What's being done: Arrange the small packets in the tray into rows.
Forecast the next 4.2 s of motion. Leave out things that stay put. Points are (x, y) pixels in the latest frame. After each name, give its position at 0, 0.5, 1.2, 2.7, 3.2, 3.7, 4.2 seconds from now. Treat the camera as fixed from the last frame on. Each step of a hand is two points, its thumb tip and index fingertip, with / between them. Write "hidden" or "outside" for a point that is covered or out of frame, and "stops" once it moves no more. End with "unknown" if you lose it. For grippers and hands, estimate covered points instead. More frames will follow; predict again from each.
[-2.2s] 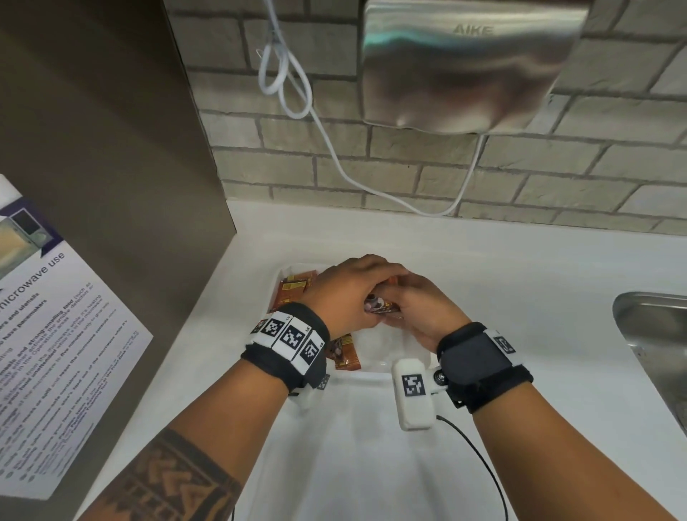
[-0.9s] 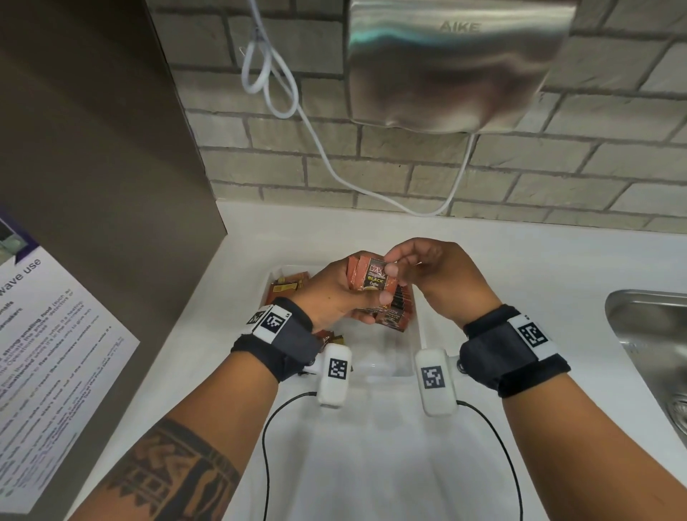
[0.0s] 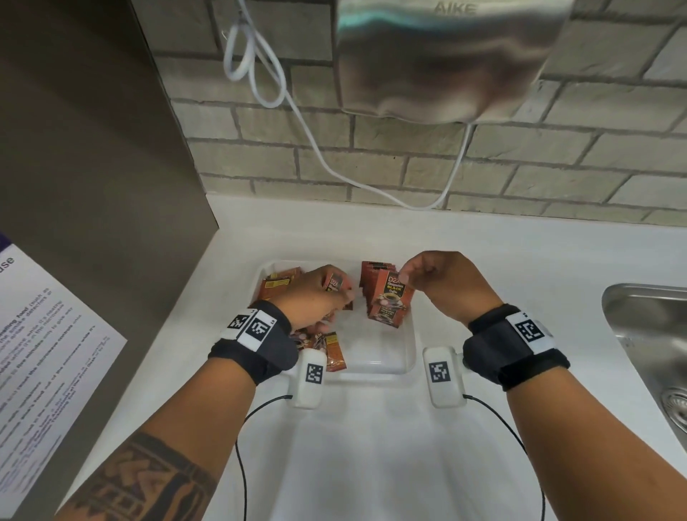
small stack of orange coffee packets: (337, 286) hidden hidden (364, 324) hidden hidden hidden
orange and black coffee packet: (392, 293) (394, 317) (390, 318) hidden hidden hidden hidden
orange and black coffee packet: hidden hidden hidden (377, 291) (382, 299) (389, 316) (391, 317)
left hand: (351, 292)/(351, 287) (374, 345)/(376, 348) (381, 350)/(382, 343) (392, 312)/(393, 306) (393, 328)/(393, 309) (388, 344)/(365, 341) (396, 349)/(378, 345)
right hand: (404, 275)/(401, 278) (406, 305)/(395, 308) (400, 311)/(399, 304) (389, 296)/(393, 288) (393, 284)/(392, 287) (403, 303)/(397, 305) (399, 309)/(399, 303)

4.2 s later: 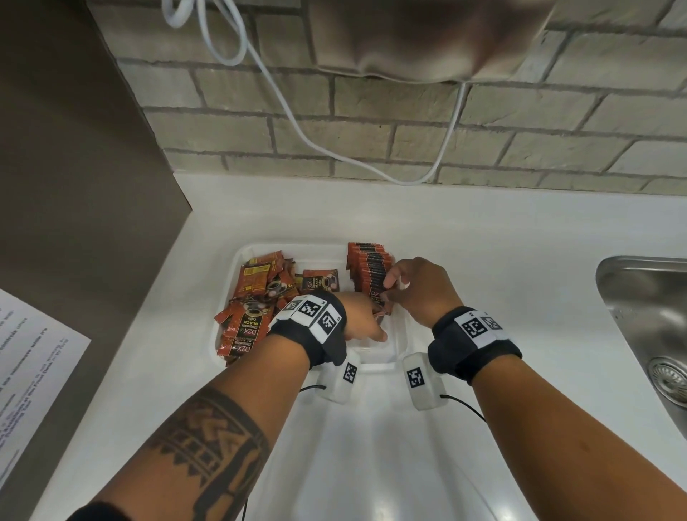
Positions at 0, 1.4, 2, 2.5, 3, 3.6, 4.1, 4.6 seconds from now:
small stack of orange coffee packets: hidden (361, 315) (349, 282) hidden hidden hidden (355, 319) (352, 275)
orange and black coffee packet: hidden (368, 286) (377, 286) (378, 306) (381, 306) (380, 306) hidden hidden
left hand: (386, 336)/(367, 331) (385, 307)/(386, 301) (372, 310)/(370, 299) (383, 342)/(363, 334) (386, 337)/(363, 336) (384, 339)/(364, 340) (379, 316)/(383, 313) (380, 315)/(375, 299)
right hand: (388, 294)/(388, 287) (383, 290)/(384, 283) (396, 275)/(395, 279) (391, 296)/(388, 298) (391, 296)/(390, 284) (389, 304)/(391, 285) (383, 292)/(389, 287) (390, 273)/(391, 274)

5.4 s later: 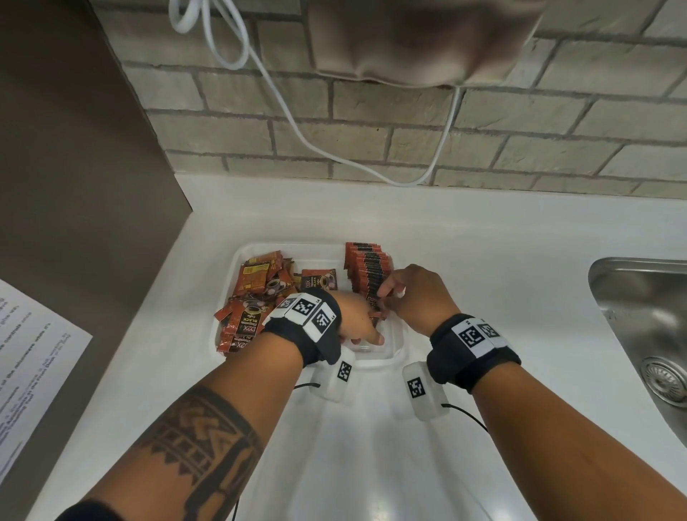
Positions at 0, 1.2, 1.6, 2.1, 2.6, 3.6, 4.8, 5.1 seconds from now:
orange and black coffee packet: hidden (366, 296) (367, 293) (383, 313) stops
left hand: (384, 339)/(361, 337) (371, 323)/(382, 315) (375, 321)/(373, 309) (370, 334)/(376, 330) (377, 336)/(377, 324) (370, 336)/(368, 335) (379, 341)/(371, 333) (377, 340)/(367, 334)
right hand: (387, 300)/(381, 297) (383, 294)/(382, 295) (377, 284)/(379, 285) (386, 303)/(387, 303) (395, 302)/(393, 294) (390, 309)/(392, 293) (394, 306)/(398, 300) (393, 303)/(398, 299)

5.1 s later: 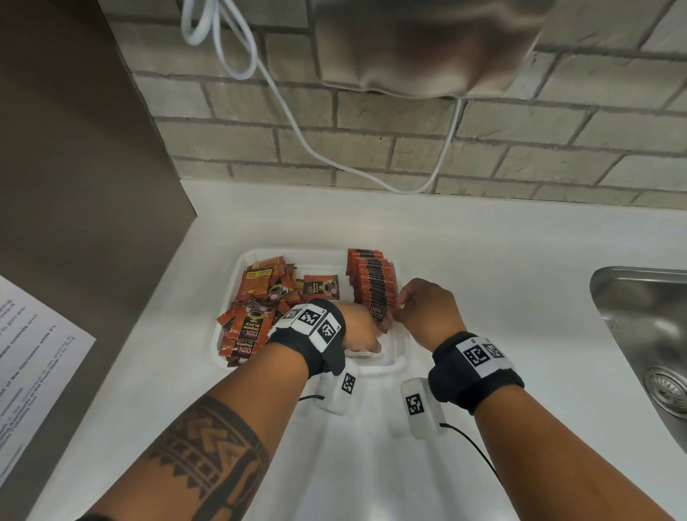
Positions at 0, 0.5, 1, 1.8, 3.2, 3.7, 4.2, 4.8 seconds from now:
bunch of orange and yellow packets: hidden hidden hidden (264, 272) (268, 263) (286, 254) (312, 247) (314, 333)
left hand: (379, 346)/(369, 340) (380, 347)/(371, 342) (374, 333)/(368, 335) (259, 302)/(257, 284) (268, 305)/(270, 292) (275, 309)/(270, 297) (271, 229)/(278, 250) (322, 309)/(320, 310)
right hand: (395, 309)/(400, 306) (395, 314)/(400, 306) (393, 304)/(400, 298) (290, 277)/(293, 275) (268, 262)/(282, 274) (291, 253)/(294, 252) (310, 244)/(317, 243) (350, 349)/(353, 348)

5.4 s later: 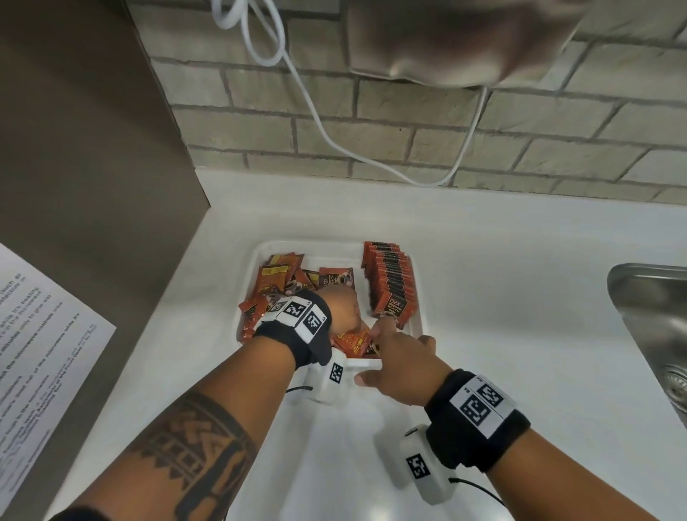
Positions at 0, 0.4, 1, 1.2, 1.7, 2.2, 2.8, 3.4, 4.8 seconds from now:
bunch of orange and yellow packets: (352, 343) (353, 342) (317, 280) (304, 271) (294, 274) (292, 275) (322, 268) (335, 252) (320, 255)
orange and black coffee packet: hidden hidden (323, 336) (323, 336) (323, 336) (341, 322) (336, 286) hidden (376, 247)
orange and black coffee packet: (369, 340) (369, 344) (348, 268) (332, 253) (324, 259) (321, 260) (347, 247) (364, 231) (347, 250)
left hand: (362, 324)/(349, 318) (360, 330)/(354, 326) (324, 264)/(326, 263) (308, 252)/(310, 251) (297, 258)/(299, 257) (297, 257)/(299, 257) (324, 250)/(324, 256) (340, 239)/(352, 254) (322, 235)/(325, 235)
right hand: (354, 371)/(373, 332) (356, 361)/(373, 324) (378, 295)/(379, 301) (342, 322)/(343, 314) (324, 328)/(317, 323) (339, 306)/(336, 307) (344, 267)/(336, 251) (346, 244)/(340, 238) (374, 244)/(359, 229)

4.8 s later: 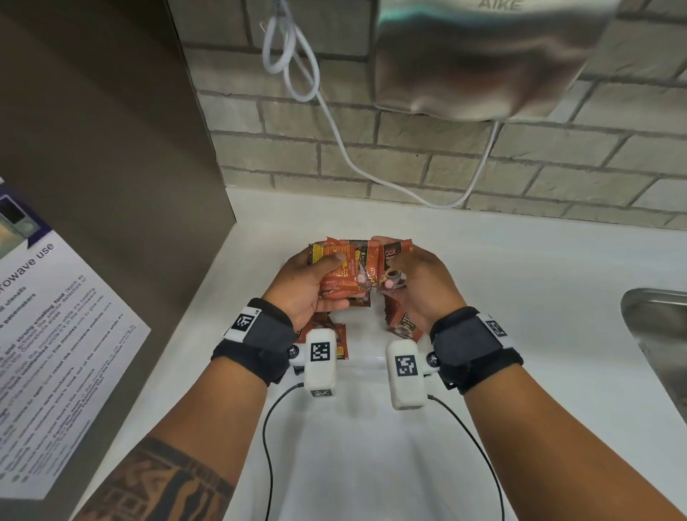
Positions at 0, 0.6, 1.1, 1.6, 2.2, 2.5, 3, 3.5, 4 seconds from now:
bunch of orange and yellow packets: (342, 267) (338, 263) (349, 261) (342, 256) (346, 253) (353, 257) (344, 267) (339, 247) (356, 242)
orange and black coffee packet: (394, 263) (390, 261) (400, 265) (410, 269) (392, 286) (404, 255) (421, 240) (415, 263) (413, 254)
orange and black coffee packet: (367, 264) (357, 261) (370, 264) (374, 262) (382, 289) hidden hidden hidden hidden
orange packet with yellow stripe: hidden hidden hidden hidden (340, 254) (362, 268) (380, 251) (364, 258) (387, 265)
left hand: (345, 250)/(346, 250) (339, 248)/(341, 246) (351, 250)/(355, 244) (343, 245)/(346, 241) (351, 246)/(357, 241) (378, 272)/(371, 250) (345, 250)/(350, 251) (347, 246)/(352, 239) (370, 258)/(371, 235)
right hand: (392, 260)/(378, 245) (400, 258)/(384, 236) (385, 249)/(384, 235) (380, 264)/(394, 243) (372, 293)/(358, 272) (368, 262)/(379, 242) (397, 237)/(395, 219) (376, 267)/(385, 241) (395, 256)/(408, 227)

